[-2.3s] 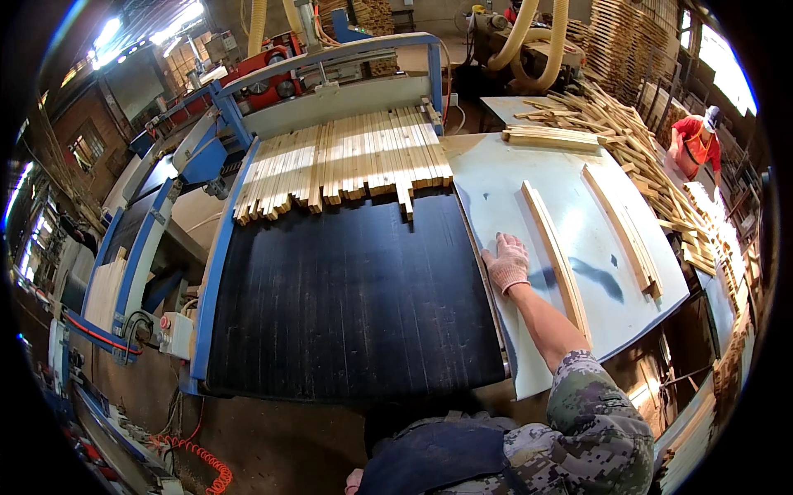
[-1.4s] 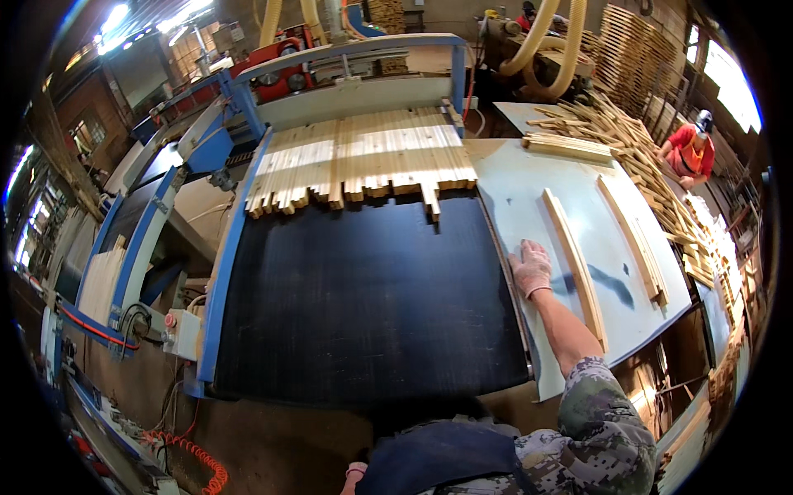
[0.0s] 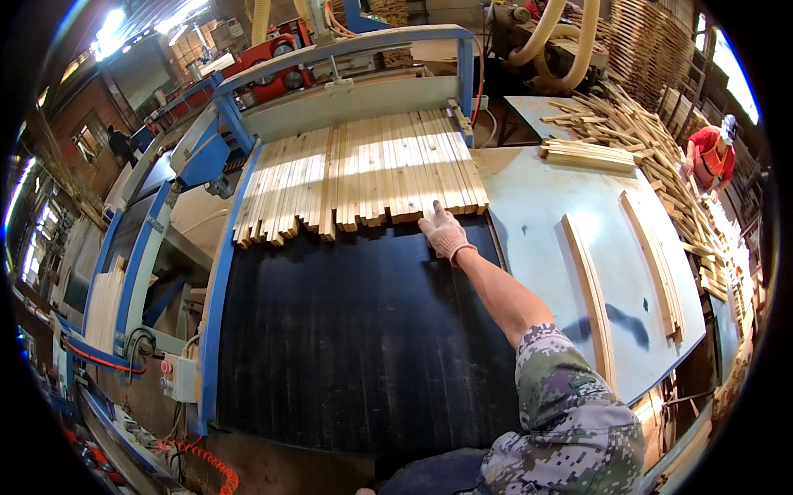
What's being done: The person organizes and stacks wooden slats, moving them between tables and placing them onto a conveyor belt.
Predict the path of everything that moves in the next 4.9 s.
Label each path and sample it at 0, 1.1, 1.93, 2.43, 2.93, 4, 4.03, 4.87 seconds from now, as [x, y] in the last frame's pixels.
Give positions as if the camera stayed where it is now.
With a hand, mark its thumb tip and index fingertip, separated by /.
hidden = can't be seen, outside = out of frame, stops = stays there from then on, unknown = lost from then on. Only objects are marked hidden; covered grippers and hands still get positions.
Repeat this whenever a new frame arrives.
pair of wooden slats: [593, 297] [593, 293] [589, 311] [565, 306] [553, 305] hidden hidden hidden
small bundle of wooden slats: [655, 262] [655, 262] [643, 256] [576, 305] [568, 304] hidden hidden hidden
left hand: [370, 454]/[374, 457] [449, 480]/[458, 462] [554, 380]/[547, 353] [556, 361]/[542, 338] [556, 361]/[546, 336] [693, 362]/[694, 353] [695, 366]/[696, 358] [719, 348]/[715, 346]
right hand: [422, 221]/[442, 203] [597, 363]/[612, 345] [652, 301]/[664, 281] [581, 350]/[590, 328] [568, 358]/[579, 330] [663, 412]/[665, 402] [664, 413]/[664, 406] [688, 395]/[683, 397]

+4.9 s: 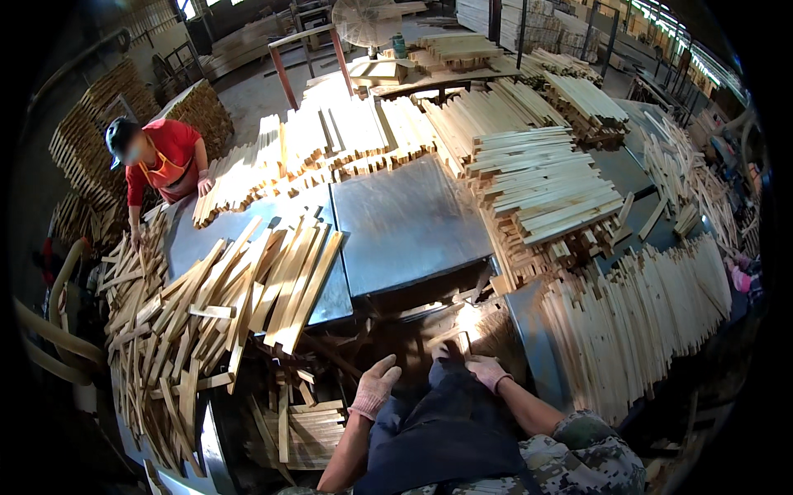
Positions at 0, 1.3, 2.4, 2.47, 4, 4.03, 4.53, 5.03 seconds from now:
flat wooden slat: hidden [336, 124] [327, 129] [325, 130] [339, 166] [340, 169] [339, 174] [322, 139]
left hand: [398, 370]/[392, 358] [356, 170]/[342, 164] [320, 158]/[317, 153] [316, 157]/[313, 152] [339, 204]/[330, 202] [342, 209]/[332, 206] [347, 215]/[336, 212] [327, 162]/[314, 155]
right hand: [465, 365]/[464, 365] [410, 191]/[417, 191] [416, 195]/[419, 196] [416, 194]/[419, 196] [416, 192]/[420, 192] [415, 192]/[419, 192] [415, 191]/[419, 191] [413, 185]/[418, 185]

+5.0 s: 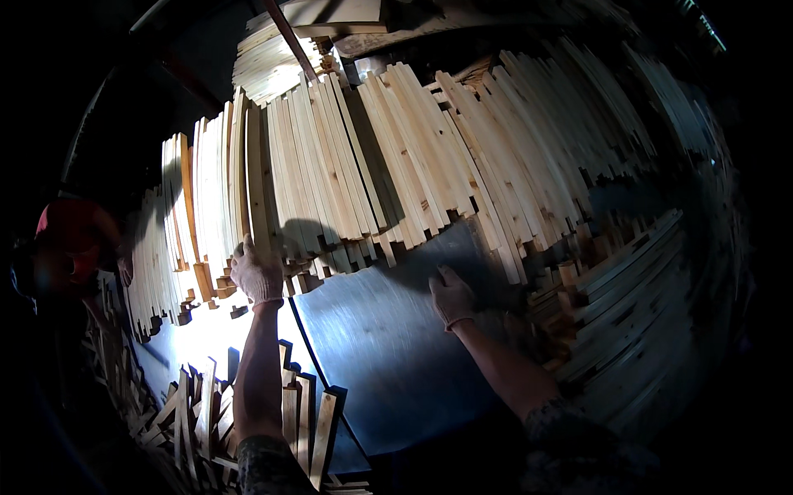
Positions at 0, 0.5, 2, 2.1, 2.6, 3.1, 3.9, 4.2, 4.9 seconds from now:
large stack of wooden slats: [357, 161] [357, 161] [346, 166] [340, 168] [357, 158] [369, 173] [377, 173] [374, 177] [405, 278]
left hand: [274, 250]/[248, 238] [319, 270]/[308, 260] [320, 255]/[295, 257] [326, 254]/[304, 252] [332, 231]/[312, 227] [337, 271]/[317, 260] [329, 278]/[317, 275] [326, 281]/[317, 278] [362, 383]/[352, 382]
right hand: [432, 274]/[439, 263] [385, 245]/[399, 210] [395, 202]/[412, 179] [394, 203]/[410, 179] [384, 205]/[399, 196] [450, 213]/[464, 196] [469, 213]/[468, 186] [470, 217]/[469, 194] [495, 331]/[505, 311]

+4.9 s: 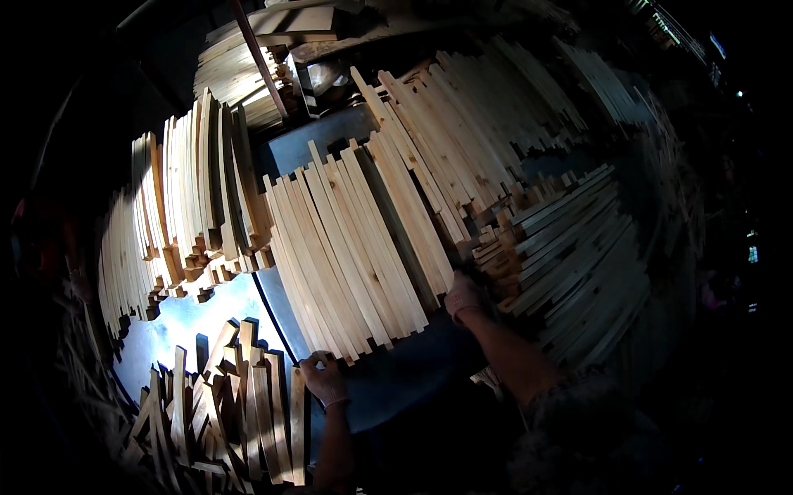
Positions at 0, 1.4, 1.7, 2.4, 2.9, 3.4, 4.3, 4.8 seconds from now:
large stack of wooden slats: [359, 247] [387, 304] [389, 305] [381, 321] [406, 377] [412, 382] [405, 415] outside
pale wooden slat: [299, 427] [310, 473] [305, 457] [272, 420] stops
left hand: [329, 358]/[319, 358] [346, 432]/[319, 422] [312, 443]/[304, 439] [337, 375]/[324, 374] [368, 437]/[358, 434] [367, 428]/[371, 423] [384, 471]/[381, 460] outside
right hand: [451, 294]/[458, 275] [459, 311]/[481, 293] [458, 311]/[480, 293] [449, 322]/[473, 303] [479, 373]/[482, 366] [475, 360]/[473, 359] [471, 374]/[470, 370] [378, 462]/[372, 454]

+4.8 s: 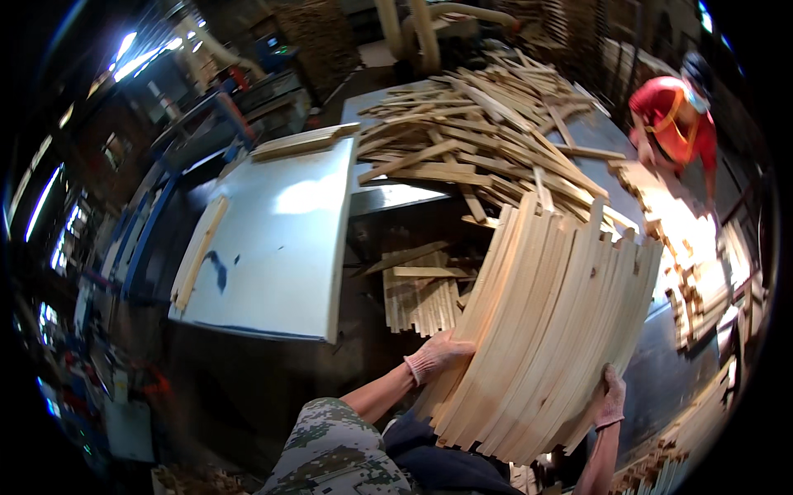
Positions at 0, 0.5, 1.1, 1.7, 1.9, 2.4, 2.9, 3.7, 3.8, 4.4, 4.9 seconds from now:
pair of wooden slats: [190, 252] [190, 252] [190, 252] [196, 243] [205, 248] [175, 245] [147, 250] hidden hidden hidden hidden
small bundle of wooden slats: [201, 252] [201, 252] [201, 252] [206, 245] [214, 252] [183, 248] [153, 254] [139, 251] stops
large stack of wooden slats: [548, 328] [344, 286] [282, 274] [264, 252] [262, 256] [225, 254] [184, 260] [167, 258] [166, 258] [160, 258] [172, 248]
left hand: [476, 348]/[477, 342] [266, 308]/[283, 311] [218, 276]/[227, 282] [206, 250]/[197, 236] [197, 255]/[190, 251] [174, 252]/[173, 251] [152, 259]/[150, 259] [141, 260]/[141, 260] [142, 261]/[143, 260] [137, 259]/[141, 257] [153, 249]/[157, 240]
right hand: [610, 368]/[600, 366] [399, 272]/[404, 276] [297, 253]/[315, 251] [278, 236]/[294, 232] [271, 239]/[289, 234] [223, 244]/[239, 239] [176, 252]/[186, 247] [160, 254]/[177, 244] [155, 250]/[171, 240] [145, 259]/[162, 253] [162, 246]/[176, 241]

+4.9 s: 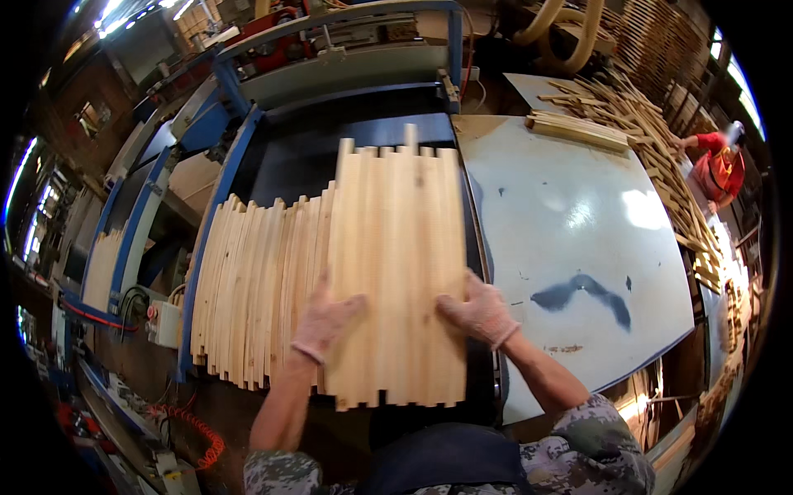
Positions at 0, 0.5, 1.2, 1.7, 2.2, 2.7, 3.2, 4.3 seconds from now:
large stack of wooden slats: [378, 282] [407, 290] [360, 289] [349, 292] [349, 292] [362, 289] [358, 283] [388, 306]
yellowish knotty wooden slat: hidden hidden [344, 278] [329, 285] [325, 257] [298, 227] [367, 268] [531, 406]
left hand: [355, 301]/[333, 271] [412, 309]/[382, 308] [373, 322]/[343, 291] [374, 320]/[336, 293] [337, 319]/[319, 300] [319, 318]/[307, 296] [350, 337]/[363, 311] [465, 441]/[475, 423]
right hand: [438, 299]/[455, 279] [478, 298]/[492, 284] [417, 231]/[423, 208] [338, 195]/[334, 183] [322, 163]/[328, 144] [472, 272]/[486, 253] [460, 281]/[480, 256] [598, 371]/[595, 361]

